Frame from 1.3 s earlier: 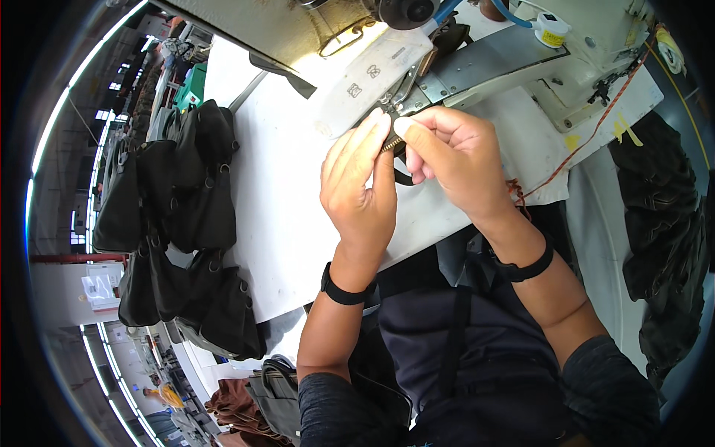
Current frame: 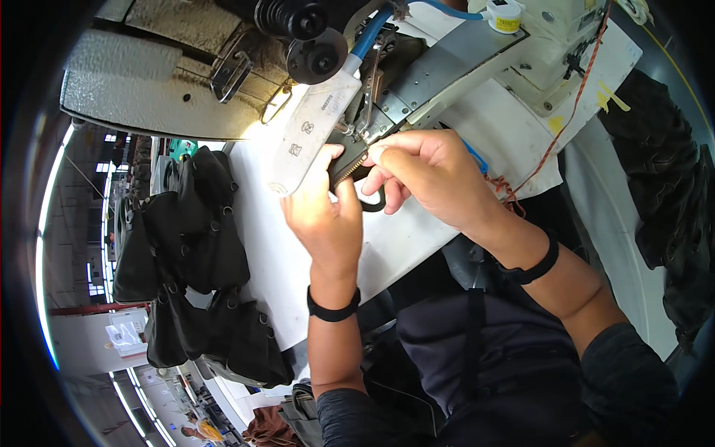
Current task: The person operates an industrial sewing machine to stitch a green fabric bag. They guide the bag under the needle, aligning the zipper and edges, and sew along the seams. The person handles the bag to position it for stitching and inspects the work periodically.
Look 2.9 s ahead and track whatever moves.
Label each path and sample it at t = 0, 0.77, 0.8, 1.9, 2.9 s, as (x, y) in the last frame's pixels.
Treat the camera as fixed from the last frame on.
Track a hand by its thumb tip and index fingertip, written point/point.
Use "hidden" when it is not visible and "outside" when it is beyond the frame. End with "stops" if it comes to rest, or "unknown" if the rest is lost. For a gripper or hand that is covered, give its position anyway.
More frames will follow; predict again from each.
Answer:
dark green zippered fabric bag: (355, 163) (356, 167) (355, 168) (361, 175) (370, 167)
left hand: (332, 173)/(331, 150) (332, 169)/(346, 153) (334, 168)/(345, 152) (346, 160)/(351, 148) (344, 155)/(348, 148)
right hand: (380, 155)/(365, 168) (366, 149)/(362, 166) (366, 148)/(362, 166) (378, 160)/(364, 177) (401, 185)/(392, 195)

